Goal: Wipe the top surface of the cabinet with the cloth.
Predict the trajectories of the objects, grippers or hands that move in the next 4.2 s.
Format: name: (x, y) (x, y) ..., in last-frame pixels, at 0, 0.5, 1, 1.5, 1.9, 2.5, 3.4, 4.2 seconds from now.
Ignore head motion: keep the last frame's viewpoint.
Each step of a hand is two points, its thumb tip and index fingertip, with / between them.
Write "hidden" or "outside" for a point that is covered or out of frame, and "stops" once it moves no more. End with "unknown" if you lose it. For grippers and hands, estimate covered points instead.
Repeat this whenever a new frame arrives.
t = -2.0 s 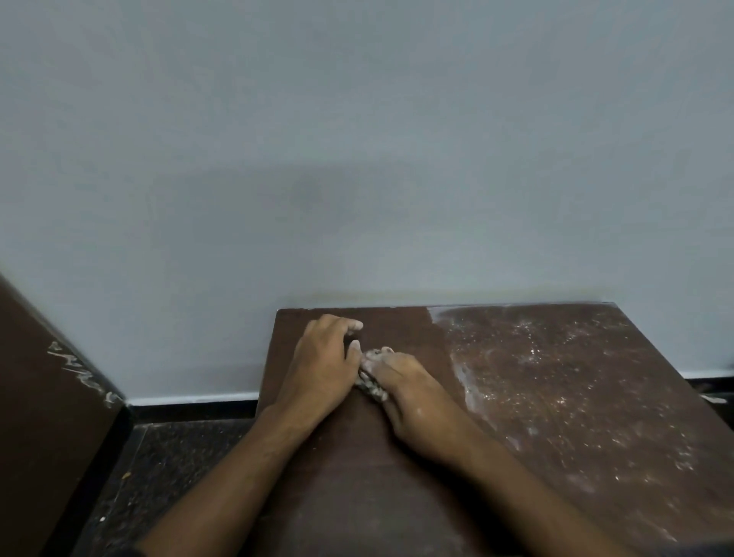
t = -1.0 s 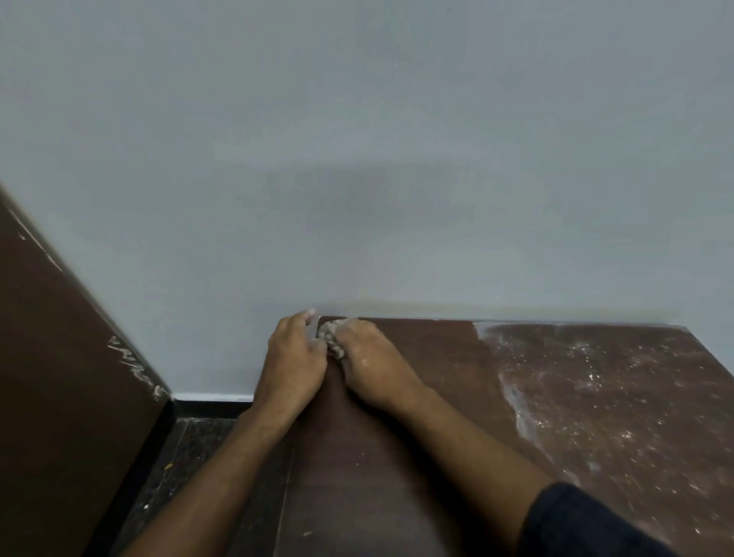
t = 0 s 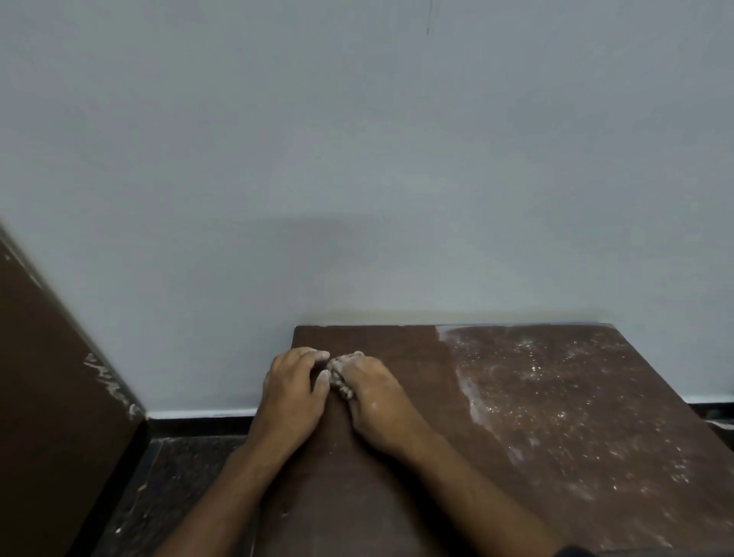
striped beige cloth: (342, 372) (317, 436) (309, 439) (417, 450) (500, 465) (519, 498) (482, 396) (442, 330)
left hand: (324, 373)/(326, 357) (262, 439)/(269, 406) (259, 454)/(268, 435) (379, 497)/(385, 477) (454, 504)/(462, 484) (483, 475)/(488, 452) (456, 389)/(459, 369) (421, 334)/(422, 320)
right hand: (345, 381)/(334, 375) (328, 448)/(307, 427) (324, 454)/(306, 435) (431, 468)/(413, 442) (511, 488)/(492, 449) (536, 522)/(511, 478) (495, 406)/(478, 386) (448, 340)/(441, 333)

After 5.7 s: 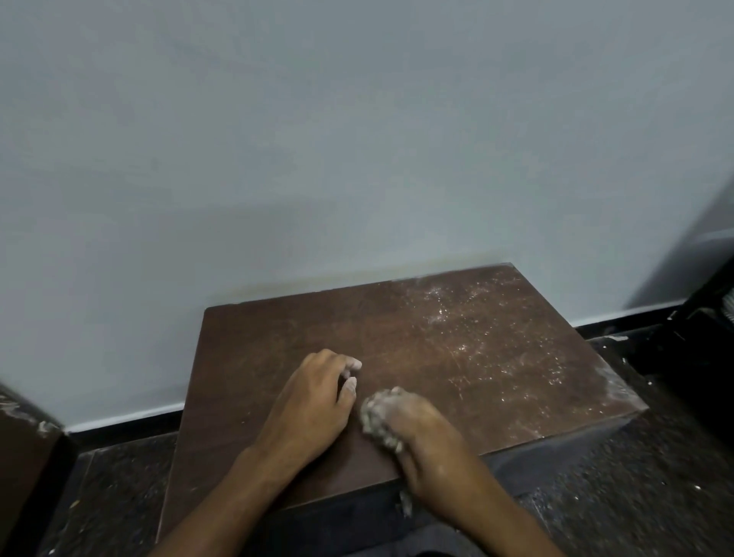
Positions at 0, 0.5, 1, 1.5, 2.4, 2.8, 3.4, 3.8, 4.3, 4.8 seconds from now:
striped beige cloth: (378, 418) (342, 298) (352, 296) (314, 298) (190, 356) (213, 368) (230, 456) (337, 422) (414, 421) (418, 370)
left hand: (354, 378)/(362, 363) (324, 317)/(327, 293) (299, 311)/(304, 291) (245, 304)/(248, 291) (171, 350)/(176, 333) (162, 405)/(176, 388) (211, 439)/(222, 422) (281, 459)/(292, 444) (393, 440)/(401, 421) (403, 339)/(404, 323)
right hand: (395, 436)/(368, 405) (349, 305)/(343, 295) (355, 300)/(351, 291) (319, 302)/(314, 290) (189, 369)/(183, 366) (224, 383)/(212, 366) (234, 482)/(219, 458) (350, 438)/(333, 432) (430, 439)/(409, 410) (428, 380)/(407, 355)

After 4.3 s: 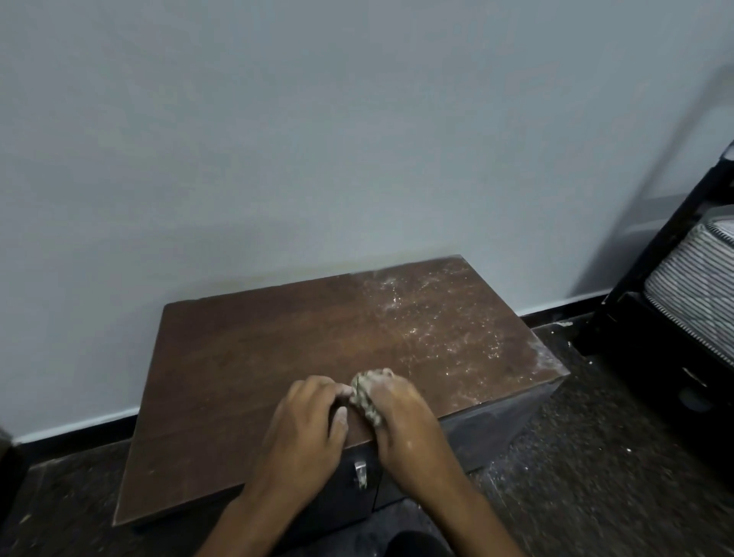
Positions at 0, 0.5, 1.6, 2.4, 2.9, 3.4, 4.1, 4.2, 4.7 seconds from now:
striped beige cloth: (365, 395) (370, 352) (351, 273) (376, 269) (382, 271) (351, 274) (272, 360) (295, 367) (382, 307)
left hand: (344, 412)/(352, 395) (356, 324)/(358, 310) (316, 276)/(319, 266) (329, 282)/(326, 272) (327, 282)/(328, 268) (292, 278)/(298, 268) (287, 283)/(292, 277) (295, 286)/(300, 279) (363, 307)/(365, 295)
right hand: (379, 410)/(360, 386) (379, 359)/(361, 338) (355, 278)/(346, 271) (381, 272)/(376, 267) (388, 274)/(381, 271) (355, 283)/(348, 274) (280, 362)/(267, 361) (308, 371)/(286, 361) (394, 319)/(381, 305)

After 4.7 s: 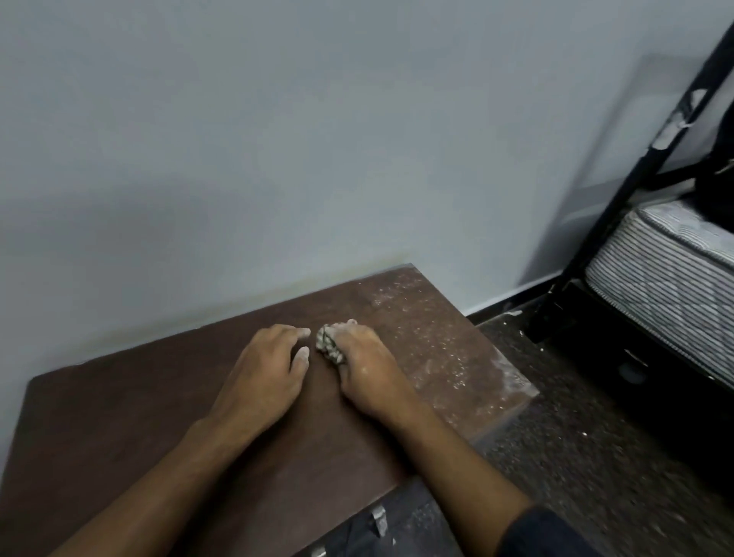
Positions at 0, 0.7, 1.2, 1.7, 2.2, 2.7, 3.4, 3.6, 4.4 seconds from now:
striped beige cloth: (329, 343) (412, 443) (475, 385) (481, 354) (444, 344) (424, 307) (370, 283) (348, 290) (333, 338)
left hand: (305, 348)/(307, 331) (407, 408)/(415, 384) (474, 400)/(470, 369) (454, 385)/(451, 358) (414, 358)/(410, 341) (387, 322)/(381, 306) (351, 293)/(349, 282) (344, 292)/(343, 290) (338, 286)/(344, 287)
right hand: (345, 356)/(327, 340) (411, 450)/(389, 435) (489, 395)/(469, 380) (493, 368)/(478, 352) (456, 356)/(442, 343) (434, 311)/(423, 307) (378, 288)/(368, 285) (352, 297)/(341, 294) (336, 336)/(332, 341)

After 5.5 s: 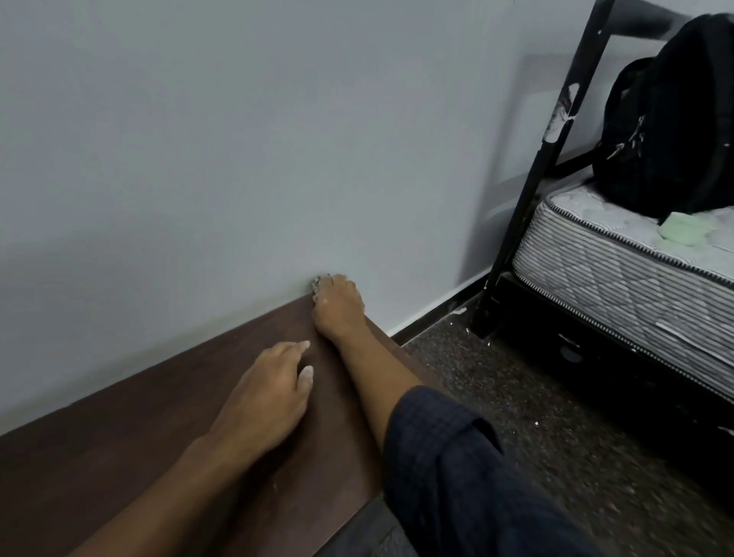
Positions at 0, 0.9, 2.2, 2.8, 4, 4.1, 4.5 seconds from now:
striped beige cloth: (320, 286) (331, 413) (354, 390) (286, 513) outside outside outside
left hand: (311, 363)/(308, 335) (307, 380)/(315, 350) (252, 477)/(257, 439) outside outside outside outside
right hand: (324, 295)/(327, 287) (323, 424)/(307, 398) (357, 407)/(341, 379) (296, 530)/(283, 492) outside outside outside

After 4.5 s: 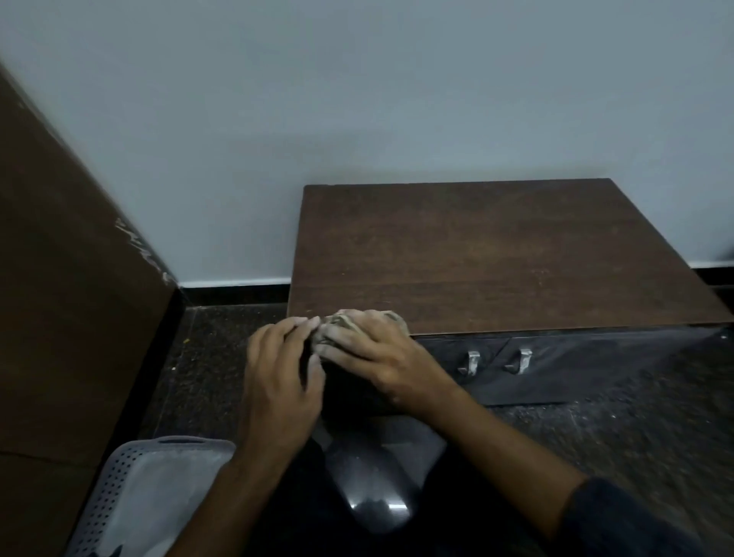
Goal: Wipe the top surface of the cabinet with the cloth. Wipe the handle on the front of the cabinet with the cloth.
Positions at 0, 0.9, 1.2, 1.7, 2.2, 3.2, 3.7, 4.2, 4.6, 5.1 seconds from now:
striped beige cloth: (342, 328) (578, 325) (623, 325) (718, 318) (647, 309) (536, 402) (475, 452) (483, 463) (482, 456) (494, 435)
left hand: (311, 359)/(310, 321) (535, 342)/(536, 315) (573, 343)/(581, 308) (647, 315)/(654, 298) (500, 324)/(505, 311) (415, 396)/(425, 369) (480, 462)/(470, 431) (463, 413)/(461, 426) (456, 387)/(457, 402) (482, 405)/(474, 385)
right hand: (349, 362)/(323, 339) (582, 338)/(560, 319) (633, 339)/(618, 315) (714, 325)/outside (637, 323)/(643, 297) unknown

